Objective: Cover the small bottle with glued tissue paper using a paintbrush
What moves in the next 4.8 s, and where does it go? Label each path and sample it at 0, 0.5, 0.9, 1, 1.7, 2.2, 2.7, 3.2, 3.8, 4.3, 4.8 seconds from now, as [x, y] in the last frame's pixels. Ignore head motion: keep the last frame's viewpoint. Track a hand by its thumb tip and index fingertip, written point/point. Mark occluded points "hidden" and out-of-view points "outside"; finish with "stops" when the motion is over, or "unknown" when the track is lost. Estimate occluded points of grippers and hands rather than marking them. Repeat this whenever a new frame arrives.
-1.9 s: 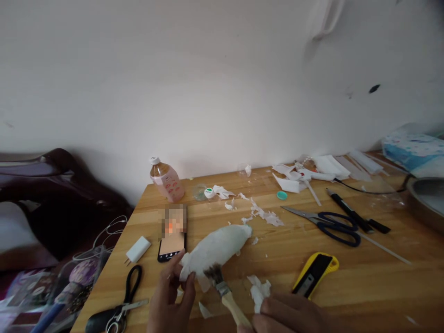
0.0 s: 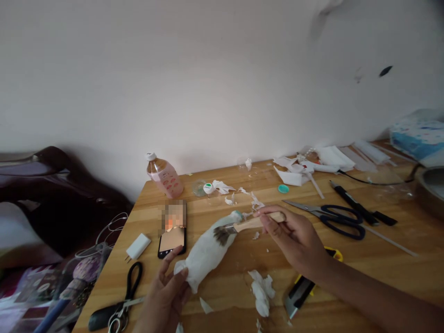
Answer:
small bottle covered in white tissue: [210, 249] [210, 247] [209, 247] [211, 245] [211, 235] [211, 225] [211, 226] [210, 227] [212, 229] [215, 234] [215, 234]
wooden-handled paintbrush: [248, 224] [242, 242] [268, 212] [277, 202] [265, 222] [257, 211] [254, 204] [241, 190] [257, 196] [270, 200] [365, 181]
left hand: [191, 264]/[179, 246] [193, 263]/[178, 245] [194, 262]/[179, 246] [193, 262]/[180, 246] [186, 245]/[178, 231] [190, 235]/[178, 220] [194, 239]/[182, 225] [189, 240]/[178, 235] [189, 241]/[178, 228] [186, 243]/[180, 232] [185, 243]/[179, 231]
right hand: [266, 219]/[259, 219] [255, 244]/[247, 239] [279, 208]/[274, 206] [290, 208]/[286, 205] [281, 217]/[269, 223] [265, 207]/[258, 208] [259, 198]/[255, 203] [244, 181]/[242, 187] unknown

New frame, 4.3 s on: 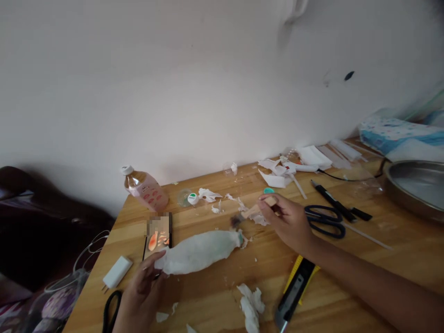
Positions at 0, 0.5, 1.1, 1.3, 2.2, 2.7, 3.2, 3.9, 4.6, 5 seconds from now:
wooden-handled paintbrush: [253, 211] [338, 191] [260, 204] [257, 229] [215, 276] [238, 263] [234, 305] [238, 316] [204, 332] [238, 313]
left hand: [168, 268]/[163, 254] [167, 267]/[162, 252] [170, 268]/[161, 247] [172, 268]/[160, 245] [173, 273]/[161, 250] [174, 275]/[161, 253] [175, 275]/[161, 252] [175, 274]/[161, 251] [143, 269]/[161, 255] [142, 268]/[160, 253]
right hand: [263, 203]/[263, 206] [353, 201]/[324, 188] [269, 196]/[268, 201] [271, 216]/[267, 216] [221, 306]/[210, 289] [246, 291]/[234, 276] [245, 312]/[234, 299] [246, 331]/[233, 313] outside outside/[230, 325]

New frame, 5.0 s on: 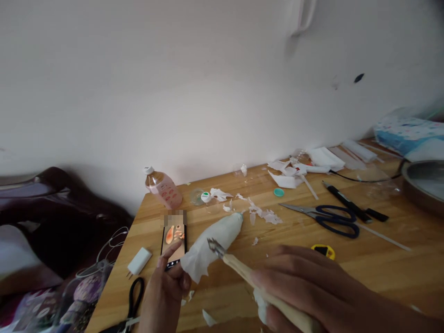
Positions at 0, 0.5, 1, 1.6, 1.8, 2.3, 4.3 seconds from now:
small bottle covered in white tissue: [214, 241] [215, 241] [215, 243] [220, 242] [221, 240] [222, 239] [224, 247]
wooden-handled paintbrush: [253, 278] [224, 295] [265, 278] [246, 250] [246, 247] [252, 247] [263, 207]
left hand: [165, 253]/[177, 243] [169, 256]/[178, 243] [186, 261]/[181, 244] [203, 266]/[189, 250] [201, 264]/[190, 250] [204, 264]/[190, 249] [202, 268]/[195, 259]
right hand: [266, 316]/[247, 285] outside/[232, 321] [307, 316]/[272, 278] [266, 242]/[259, 240] [262, 242]/[257, 240] [267, 243]/[262, 242] [271, 196]/[281, 209]

